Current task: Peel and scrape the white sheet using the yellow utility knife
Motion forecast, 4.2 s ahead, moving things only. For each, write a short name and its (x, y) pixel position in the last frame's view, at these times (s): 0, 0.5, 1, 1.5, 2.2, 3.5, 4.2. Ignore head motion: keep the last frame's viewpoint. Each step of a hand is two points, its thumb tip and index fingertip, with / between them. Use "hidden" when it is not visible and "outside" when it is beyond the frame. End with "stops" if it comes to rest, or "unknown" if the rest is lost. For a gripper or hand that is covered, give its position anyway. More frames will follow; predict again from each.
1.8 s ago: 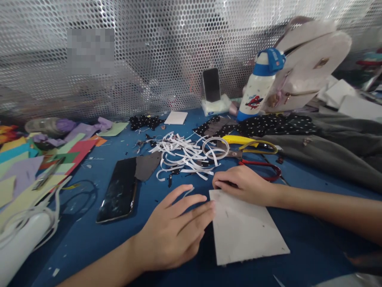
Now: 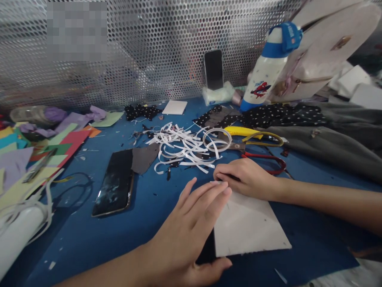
white square sheet: (247, 218) (244, 215) (243, 214) (243, 215) (242, 214) stops
left hand: (229, 262)/(231, 194) (218, 251)/(233, 197) (234, 257)/(229, 193) (246, 267)/(240, 200) (236, 246)/(244, 197) (243, 251)/(246, 196) (243, 248)/(239, 190)

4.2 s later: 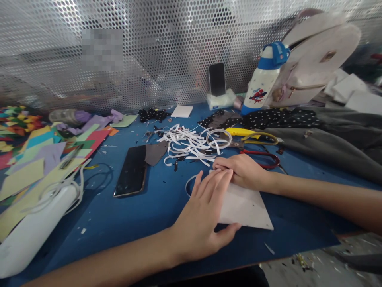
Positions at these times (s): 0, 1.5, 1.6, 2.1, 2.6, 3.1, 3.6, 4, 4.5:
white square sheet: (238, 199) (234, 189) (231, 188) (234, 208) (218, 207) (224, 213) stops
thin roll of white tape: (219, 139) (219, 139) (219, 139) (219, 139) (219, 139) (219, 139) (219, 139) (220, 138) (226, 129)
curled white backing strip: (187, 182) (187, 182) (187, 182) (187, 182) (187, 182) (208, 196) (204, 177) (177, 136) hidden
left hand: (237, 223)/(234, 175) (225, 203)/(213, 156) (221, 199)/(211, 154) (218, 210)/(209, 153) (201, 177)/(201, 151) (187, 172)/(206, 175) (204, 186)/(196, 190) (180, 143)/(184, 140) (205, 147)/(218, 142)
right hand: (221, 172)/(220, 173) (225, 152)/(215, 157) (225, 152)/(216, 155) (236, 166)/(224, 168) (238, 167)/(228, 175) (238, 169)/(227, 177) (236, 163)/(225, 172) (237, 140)/(226, 137) (233, 138)/(232, 136)

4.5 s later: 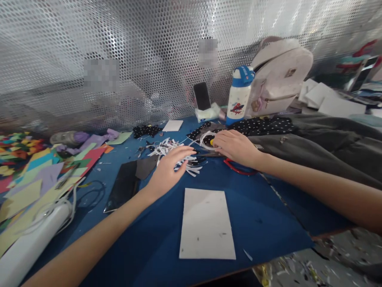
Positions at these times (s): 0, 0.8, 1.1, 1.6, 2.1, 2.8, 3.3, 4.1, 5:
thin roll of white tape: (210, 141) (206, 148) (207, 149) (205, 145) (207, 145) (203, 156) (202, 160) (205, 161) (207, 161)
left hand: (187, 160)/(198, 155) (199, 161)/(203, 158) (200, 163)/(203, 155) (200, 163)/(204, 157) (191, 150)/(195, 148) (208, 164)/(205, 144) (210, 167)/(202, 140) (205, 165)/(208, 152) (204, 171)/(209, 153)
right hand: (215, 149)/(215, 147) (211, 155)/(208, 155) (212, 159)/(208, 159) (212, 160)/(209, 160) (212, 157)/(209, 155) (209, 167)/(202, 163) (211, 169)/(197, 160) (210, 170)/(200, 161) (209, 171)/(202, 167)

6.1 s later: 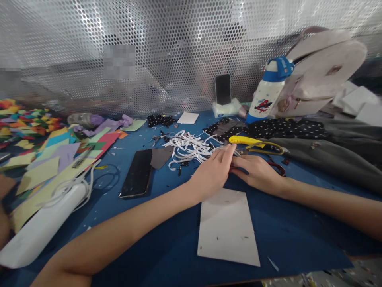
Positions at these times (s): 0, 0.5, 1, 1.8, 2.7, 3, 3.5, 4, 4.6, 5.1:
thin roll of white tape: (233, 158) (228, 153) (228, 152) (231, 156) (237, 155) (236, 156) (237, 158) (241, 155) (246, 142) (236, 141)
short piece of white tape: hidden hidden hidden hidden hidden hidden hidden hidden (279, 201) (232, 163)
left hand: (223, 168)/(238, 147) (233, 162)/(230, 138) (225, 157)/(223, 144) (228, 162)/(225, 162) (229, 168)/(223, 166) (230, 164)/(226, 164) (233, 161)/(230, 165) (229, 159)/(230, 168) (269, 199)/(258, 203) (233, 166)/(217, 164)
right hand: (229, 167)/(225, 168) (231, 163)/(222, 158) (231, 162)/(222, 155) (233, 163)/(222, 157) (232, 163)/(231, 166) (232, 165)/(230, 169) (235, 161)/(238, 170) (235, 156)/(242, 167) (255, 128)/(255, 140) (237, 152)/(229, 156)

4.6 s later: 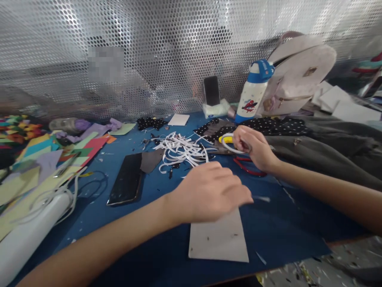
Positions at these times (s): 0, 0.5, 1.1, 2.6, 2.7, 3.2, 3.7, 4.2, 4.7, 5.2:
white square sheet: (217, 224) (217, 224) (217, 224) (227, 207) (227, 205) (226, 207) stops
thin roll of white tape: (233, 143) (224, 142) (221, 150) stops
short piece of white tape: (260, 199) (219, 164) (217, 170) (229, 164) (228, 162) (197, 189) stops
left hand: (251, 197)/(242, 202) (219, 167)/(204, 166) (217, 172)/(202, 167) (219, 233)/(207, 232) (223, 240)/(214, 234) (203, 241)/(206, 221) (190, 222)/(196, 206) (190, 218)/(195, 204) (188, 214)/(192, 198) (190, 213)/(194, 196)
right hand: (239, 129)/(241, 140) (224, 153)/(217, 157) (220, 160)/(221, 171) (240, 177)/(233, 172) (235, 168)/(234, 169) (198, 182)/(205, 186) (194, 181)/(201, 185) (196, 182)/(202, 186) stops

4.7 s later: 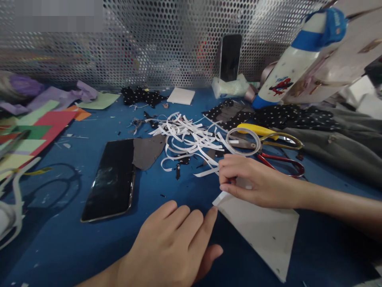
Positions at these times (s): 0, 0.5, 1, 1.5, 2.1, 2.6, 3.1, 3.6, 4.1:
left hand: (220, 244)/(217, 211) (221, 240)/(218, 207) (221, 241)/(218, 207) (221, 238)/(218, 205) (222, 238)/(219, 204) (220, 239)/(218, 204) (222, 241)/(219, 204) (226, 238)/(219, 205) (228, 236)/(220, 203)
right hand: (220, 188)/(228, 193) (222, 187)/(231, 194) (223, 186)/(233, 194) (223, 188)/(232, 195) (224, 188)/(233, 196) (223, 189)/(231, 195) (222, 191)/(230, 199) (217, 195)/(227, 201) (223, 192)/(230, 192)

